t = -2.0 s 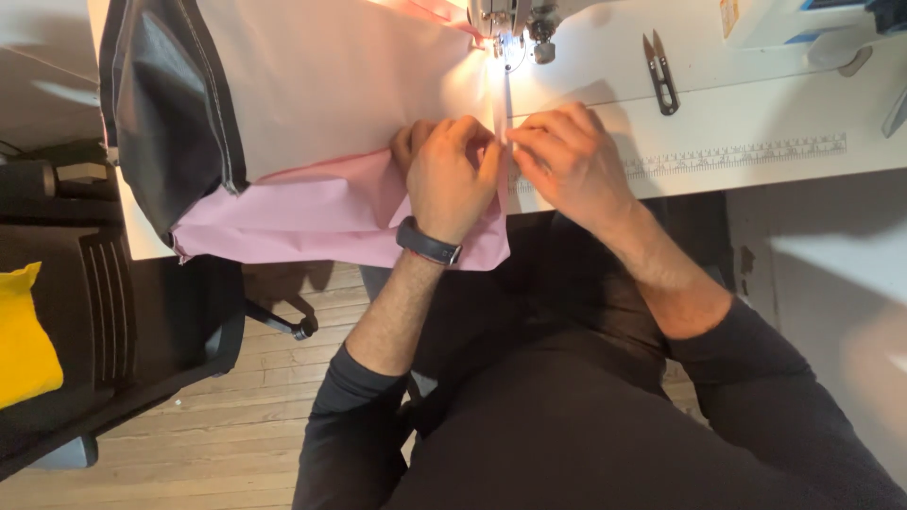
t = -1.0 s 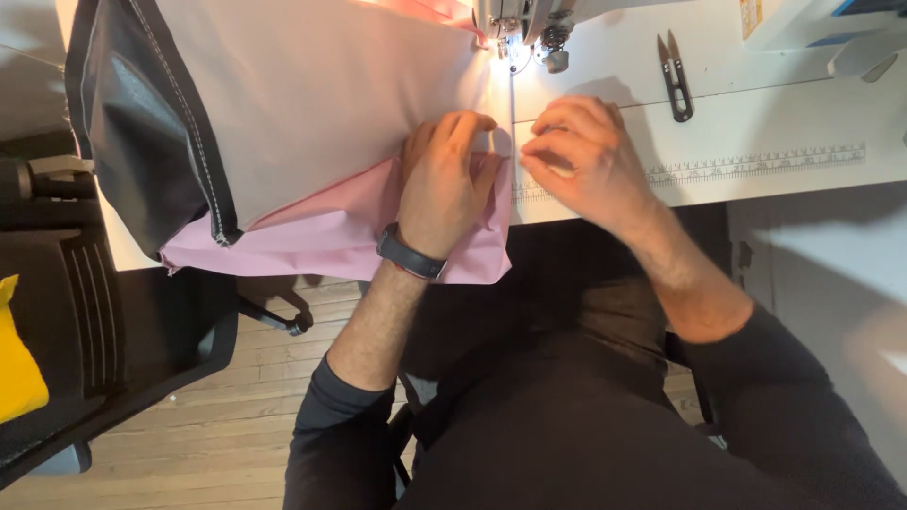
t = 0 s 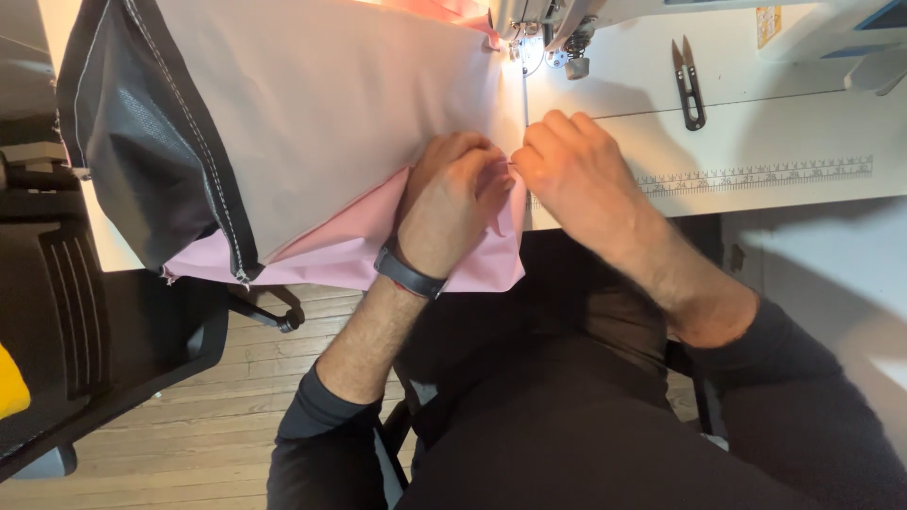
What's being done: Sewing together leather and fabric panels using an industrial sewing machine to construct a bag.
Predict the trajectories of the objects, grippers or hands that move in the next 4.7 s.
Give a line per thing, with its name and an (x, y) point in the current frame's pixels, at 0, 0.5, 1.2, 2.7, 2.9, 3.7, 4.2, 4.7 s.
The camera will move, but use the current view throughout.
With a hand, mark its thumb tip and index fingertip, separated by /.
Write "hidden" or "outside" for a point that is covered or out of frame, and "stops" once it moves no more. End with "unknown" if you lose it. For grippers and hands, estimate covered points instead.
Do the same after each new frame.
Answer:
pink, grey and black bag: (300, 142) (301, 146) (303, 138) (295, 135) (296, 137) (287, 106) (280, 84) (280, 71)
left hand: (505, 180)/(495, 164) (505, 178)/(503, 146) (501, 147)/(517, 90) (509, 131)/(496, 64) (509, 128)/(495, 61) (509, 93)/(488, 34) (505, 71)/(486, 5) (492, 101)/(495, 4)
right hand: (528, 170)/(522, 164) (520, 164)/(532, 156) (521, 197)/(524, 173) (517, 215)/(518, 162) (517, 213)/(518, 160) (515, 177)/(515, 122) (513, 153)/(513, 96) (512, 135)/(510, 76)

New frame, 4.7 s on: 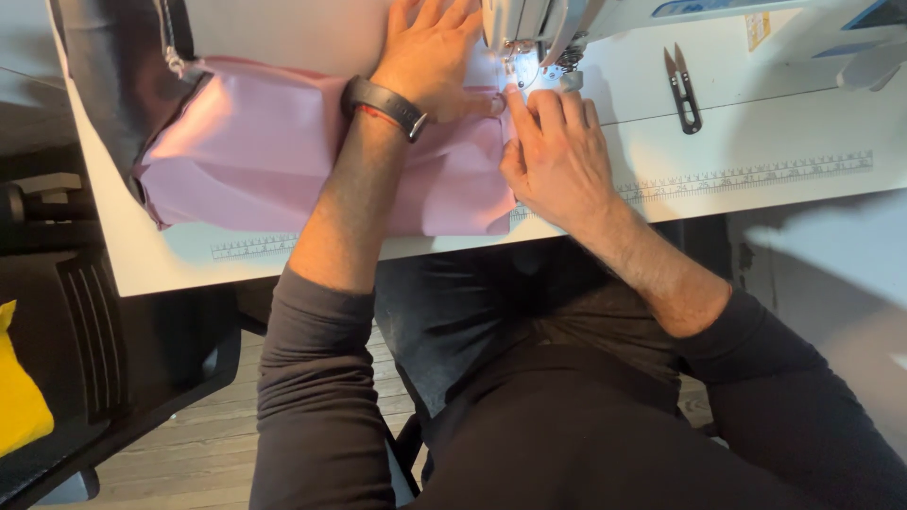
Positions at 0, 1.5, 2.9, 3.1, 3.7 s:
left hand: (493, 113)/(494, 21) (490, 97)/outside (493, 100)/outside (494, 98)/outside (495, 102)/(497, 2)
right hand: (513, 144)/(510, 89) (511, 136)/(511, 87) (810, 155)/(832, 116) (817, 150)/(824, 115) (810, 146)/(854, 96)

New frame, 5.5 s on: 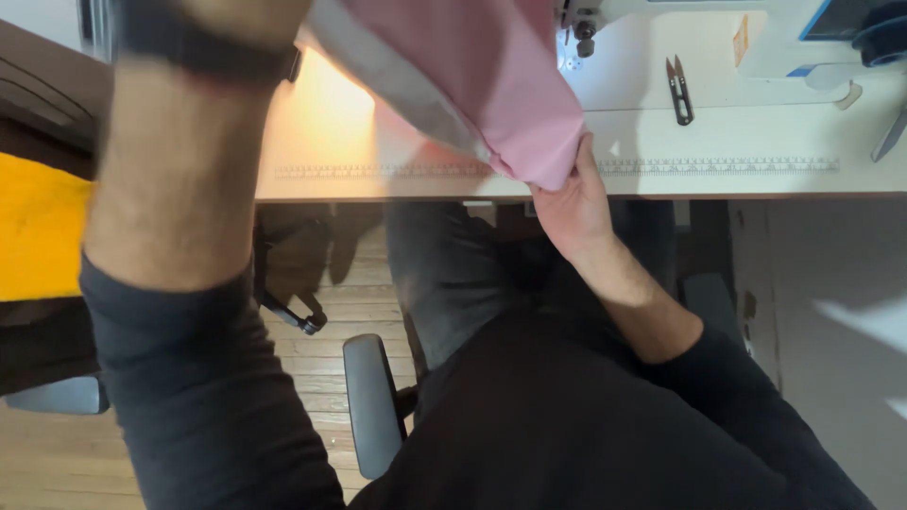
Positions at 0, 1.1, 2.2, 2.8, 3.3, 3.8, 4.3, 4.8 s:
pink, grey and black bag: (446, 64) (359, 134) (376, 133) (385, 126) (379, 112) (379, 109) (374, 112) (380, 105)
right hand: (590, 136)/(548, 108) (531, 237)/(534, 229) (563, 183)/(531, 193) (544, 173)/(535, 198) (537, 177)/(531, 198) (534, 179)/(531, 200) (543, 187)/(548, 214) (548, 172)/(542, 161)

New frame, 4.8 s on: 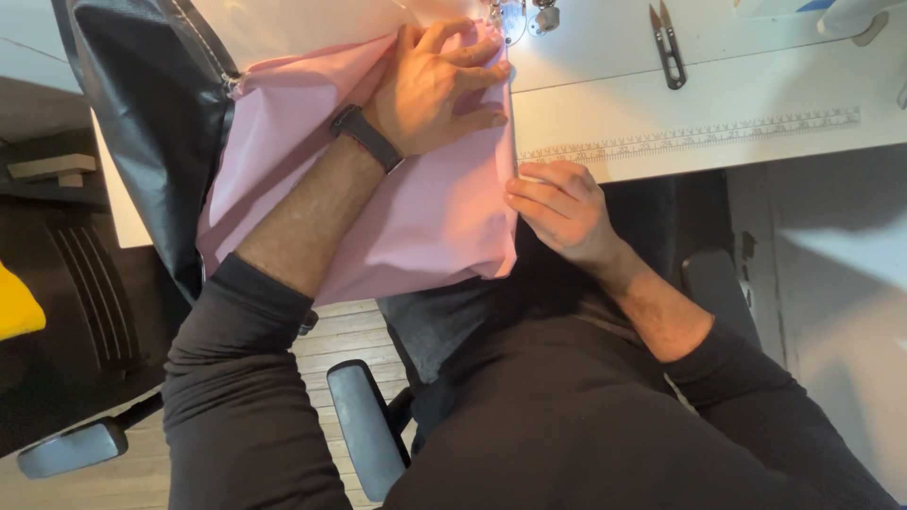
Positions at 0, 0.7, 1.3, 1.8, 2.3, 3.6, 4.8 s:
pink, grey and black bag: (312, 149) (313, 155) (314, 151) (312, 146) (305, 139) (304, 96) (297, 40)
left hand: (498, 119)/(503, 70) (510, 88)/(496, 79) (506, 160)/(493, 81) (511, 163)/(481, 48) (505, 162)/(483, 54) (505, 117)/outside unknown
right hand: (518, 201)/(510, 193) (519, 208)/(511, 207) (518, 208)/(510, 208) (521, 207)/(512, 204) (515, 212)/(506, 205) (514, 197)/(507, 160) (508, 138)/(511, 95)

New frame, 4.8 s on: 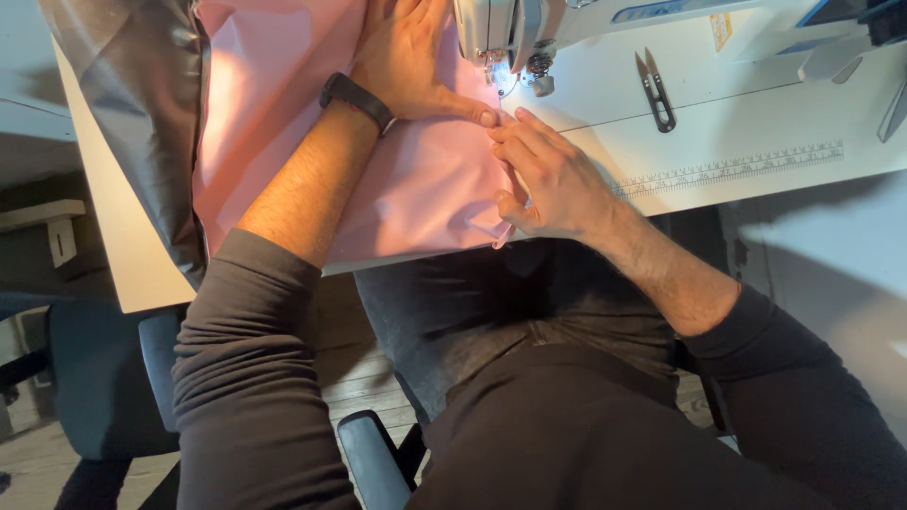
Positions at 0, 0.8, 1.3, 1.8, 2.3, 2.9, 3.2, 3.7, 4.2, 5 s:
pink, grey and black bag: (291, 120) (296, 124) (299, 149) (367, 133) (380, 207) (338, 205) stops
right hand: (503, 194)/(502, 153) (522, 157)/(513, 116) (480, 243)/(485, 222) (524, 219)/(507, 206) (509, 256)/(504, 257) (510, 260)/(507, 243) (505, 262)/(526, 248) (527, 270)/(526, 251) (521, 269)/(508, 257) (523, 266)/(509, 250)

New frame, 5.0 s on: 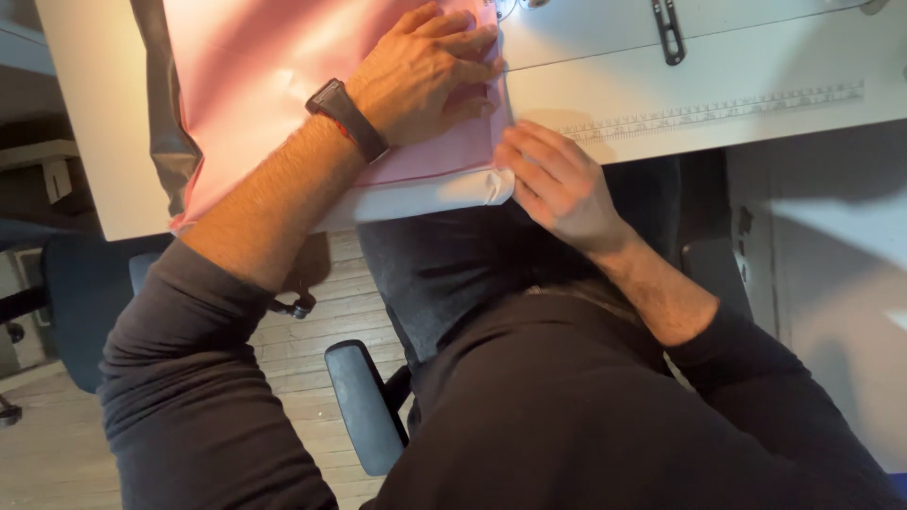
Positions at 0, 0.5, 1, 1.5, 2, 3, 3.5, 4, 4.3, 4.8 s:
pink, grey and black bag: (326, 99) (323, 99) (326, 97) (331, 85) (335, 82) (337, 102) (337, 104) (330, 107) (330, 108) (302, 72)
left hand: (486, 113)/(493, 74) (506, 124)/(509, 80) (500, 108)/(508, 71) (505, 92)/(514, 31) (508, 93)/(510, 34) (500, 183)/(512, 133) (495, 209)/(507, 150) (469, 216)/(470, 165) (173, 244)/(125, 224) (151, 235)/(160, 154)
right hand: (518, 179)/(504, 156) (523, 181)/(502, 164) (525, 183)/(508, 165) (524, 182)/(506, 162) (526, 178)/(507, 159) (524, 182)/(514, 163) (527, 180)/(514, 163) (526, 186)/(512, 166) (521, 187)/(516, 169) (536, 171)/(515, 155)

